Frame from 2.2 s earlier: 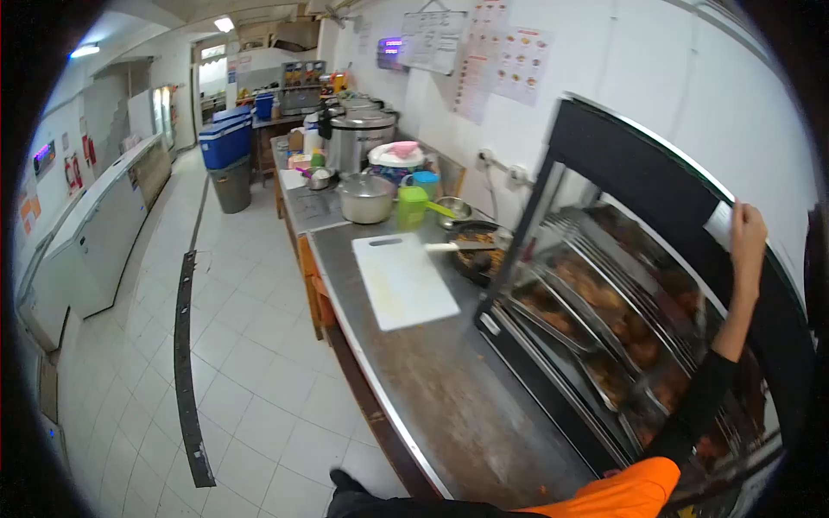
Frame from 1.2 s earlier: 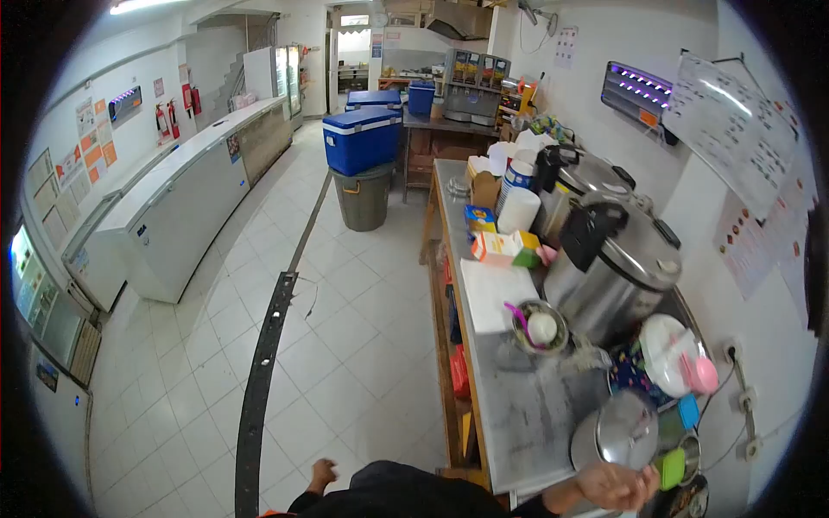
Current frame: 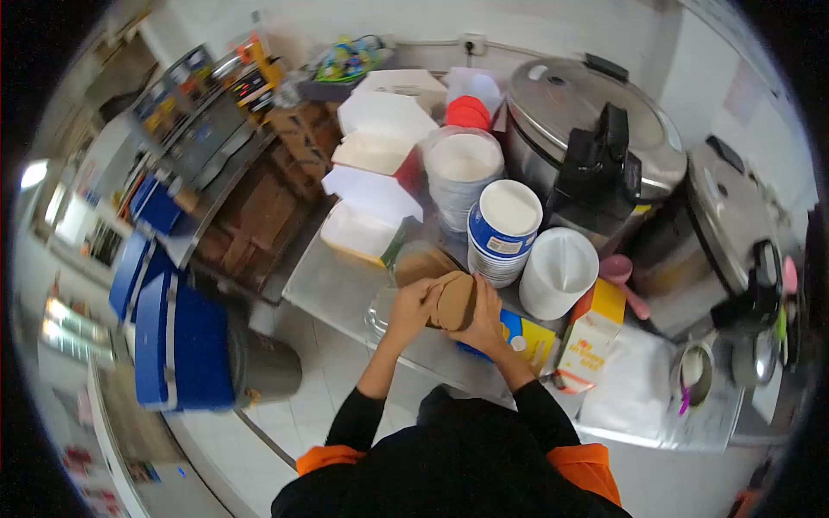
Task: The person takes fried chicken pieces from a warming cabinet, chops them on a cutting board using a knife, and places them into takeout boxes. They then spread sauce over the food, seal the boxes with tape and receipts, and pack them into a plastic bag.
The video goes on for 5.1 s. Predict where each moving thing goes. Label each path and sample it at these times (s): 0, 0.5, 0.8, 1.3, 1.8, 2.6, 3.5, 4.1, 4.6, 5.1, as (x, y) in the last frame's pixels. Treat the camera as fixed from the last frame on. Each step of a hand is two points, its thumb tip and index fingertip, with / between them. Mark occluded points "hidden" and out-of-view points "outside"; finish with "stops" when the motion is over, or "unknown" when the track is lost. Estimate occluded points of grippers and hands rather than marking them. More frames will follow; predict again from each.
brown takeout box: (452, 300) (429, 305) (312, 234) (604, 408) (729, 439) (758, 407) (756, 408) (756, 408) (756, 408) hidden
brown takeout box: hidden hidden hidden (668, 423) (720, 499) (768, 429) (766, 418) (766, 418) (766, 418) hidden
stack of brown takeout boxes: (424, 267) (424, 263) (454, 283) (465, 288) (465, 288) (465, 288) (465, 288) hidden hidden hidden
large rice cooker lid: (732, 220) (732, 220) (732, 220) (732, 220) (732, 220) hidden (747, 233) (752, 209) (750, 229) (750, 229)
left hand: (443, 293)/(445, 286) (402, 291)/(406, 286) (286, 269)/(286, 259) (619, 464)/(619, 450) (730, 462)/(737, 453) (757, 428)/(766, 419) (769, 316)/(777, 259) unknown
right hand: (448, 329)/(480, 271) (449, 344)/(448, 293) (446, 329)/(491, 287) (616, 448)/(643, 456) (707, 496)/outside (754, 429)/(766, 442) (741, 458)/(740, 476) unknown

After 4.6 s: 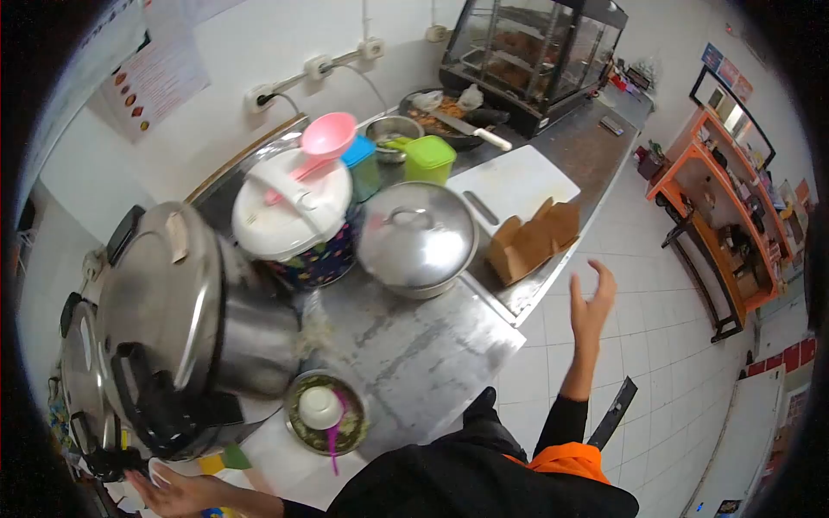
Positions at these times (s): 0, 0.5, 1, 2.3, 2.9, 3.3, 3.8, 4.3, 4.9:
brown takeout box: (516, 251) (607, 231) (581, 143) stops
brown takeout box: (554, 228) (606, 196) (590, 125) stops
sliding glass cabinet door: (573, 56) (573, 56) (573, 56) (573, 56) (573, 56) (573, 56) (574, 50) (601, 47) hidden
left hand: (146, 463)/(128, 473) (487, 285)/(484, 278) (538, 148)/(534, 144) (570, 132)/(565, 121) (596, 141)/(596, 135) (609, 126)/(610, 122) (598, 115)/(597, 110) (573, 122)/(571, 119) (558, 119)/(557, 117)
right hand: (575, 276)/(592, 262) (619, 203)/(616, 185) (590, 133)/(590, 125) (554, 103)/(527, 110) (579, 105)/(547, 105) (601, 76)/(580, 67) (564, 73)/(566, 64) (587, 62)/(587, 59) unknown

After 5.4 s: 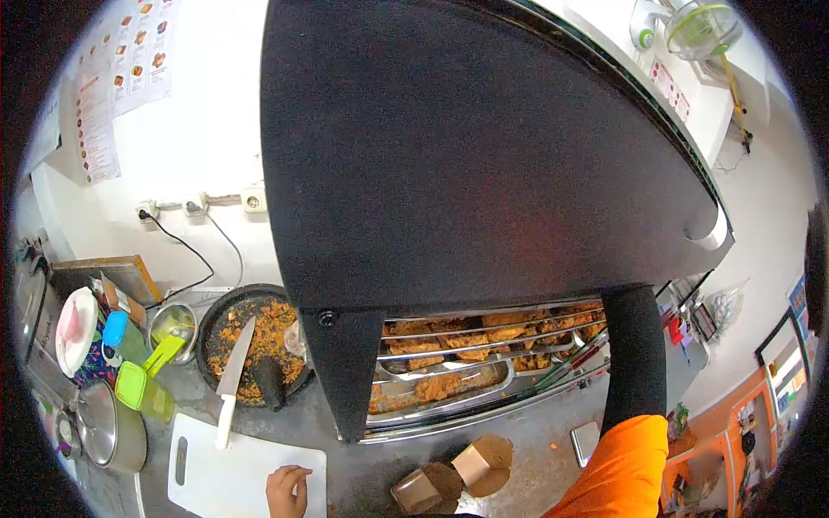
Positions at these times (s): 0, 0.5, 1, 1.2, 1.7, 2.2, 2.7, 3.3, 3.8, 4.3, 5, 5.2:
sliding glass cabinet door: hidden (641, 344) (641, 344) (641, 344) (644, 351) (598, 331) (464, 393) (429, 407) stops
long fried chicken piece: hidden hidden (553, 405) outside (260, 511) stops
round fried chicken piece: hidden hidden (548, 463) outside outside outside outside (230, 497) (228, 482) stops
white-handled knife: (233, 381) (233, 381) (233, 381) (233, 381) (233, 381) (233, 381) (233, 381) (193, 466) outside outside outside (242, 516)
left hand: (305, 479)/(309, 476) (315, 495)/(319, 491) outside outside outside outside (211, 447)/(202, 433) (207, 507)/(201, 495) outside outside outside/(237, 517) outside/(236, 516)

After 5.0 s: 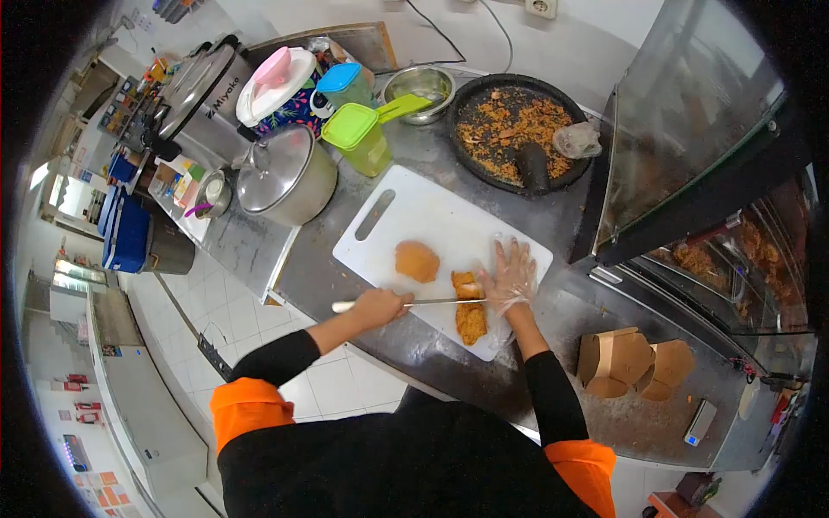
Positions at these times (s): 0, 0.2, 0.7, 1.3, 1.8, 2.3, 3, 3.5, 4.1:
long fried chicken piece: (469, 307) (469, 307) (469, 307) (483, 293) stops
white-handled knife: (414, 303) (421, 299) (428, 310) (446, 307) (421, 305) (432, 322) (421, 330) (430, 316) (395, 287)
left hand: (407, 308)/(406, 299) (412, 308)/(410, 297) (423, 317)/(422, 307) (425, 314)/(419, 309) (412, 311)/(410, 304) (426, 325)/(420, 318) (412, 336)/(407, 330) (419, 321)/(421, 312) (379, 340)/(378, 342)
right hand: (481, 269)/(502, 240) (495, 262)/(517, 235) (510, 270)/(534, 244) (473, 345)/(481, 317) (506, 271)/(524, 248) (514, 273)/(535, 245) (513, 296)/(526, 274) (503, 286)/(522, 256) (486, 338)/(460, 289)

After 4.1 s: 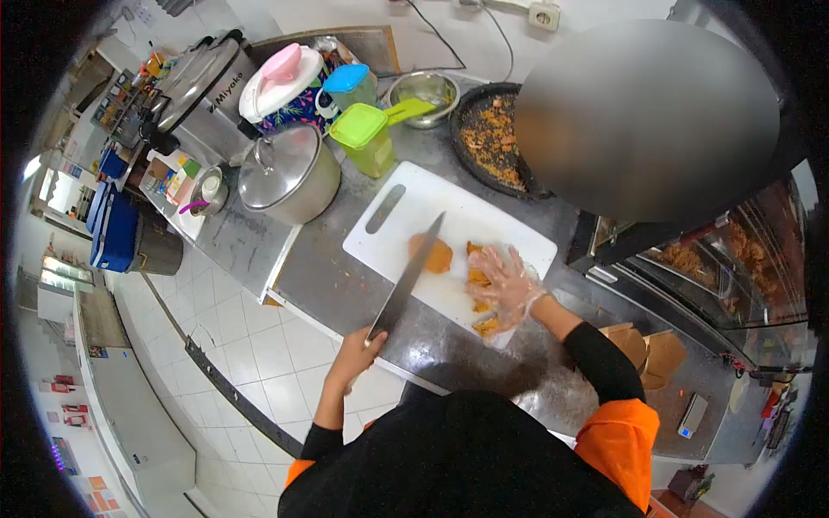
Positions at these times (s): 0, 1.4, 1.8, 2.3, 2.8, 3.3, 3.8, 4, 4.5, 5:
white-handled knife: (404, 285) (447, 314) (446, 312) (437, 307) (429, 305) (442, 302) (469, 303) (463, 308) (462, 313) (472, 319)
left hand: (389, 338)/(386, 341) (429, 342)/(426, 341) (430, 343)/(428, 338) (423, 336)/(419, 335) (416, 333)/(409, 331) (423, 333)/(418, 330) (442, 330)/(432, 332) (451, 320)/(439, 322) (441, 330)/(435, 330) (448, 339)/(442, 334)
right hand: (491, 335)/(466, 287) (498, 280)/(515, 263) (507, 286)/(530, 269) (464, 308)/(469, 289) (458, 319)/(466, 300) (464, 324)/(475, 301) (547, 268)/(550, 257) (518, 235)/(523, 224) (493, 252)/(500, 222) (504, 253)/(515, 222)

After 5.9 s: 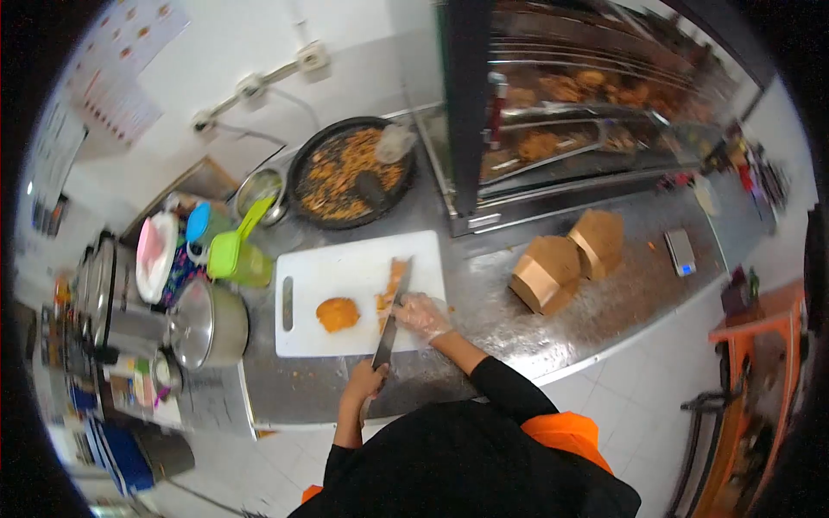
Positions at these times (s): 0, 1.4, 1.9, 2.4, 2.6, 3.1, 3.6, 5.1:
long fried chicken piece: (392, 291) (540, 277) stops
round fried chicken piece: (338, 313) (338, 313) (338, 313) (346, 313) (398, 313) (410, 315) stops
white-handled knife: (387, 337) (366, 352) (349, 353) (303, 377) (341, 360) (353, 340) (352, 339) (390, 337)
left hand: (387, 365)/(381, 377) (368, 384)/(378, 404) (353, 385)/(364, 402) (325, 410)/(336, 421) (341, 397)/(344, 406) (350, 349)/(343, 359) (352, 345)/(342, 353) (383, 347)/(375, 350)
right hand: (404, 318)/(392, 305) (427, 271)/(428, 270) (515, 272)/(533, 241) (349, 326)/(332, 308) (389, 319)/(385, 294) (379, 283)/(368, 258) (386, 276)/(383, 245) (417, 274)/(416, 241)

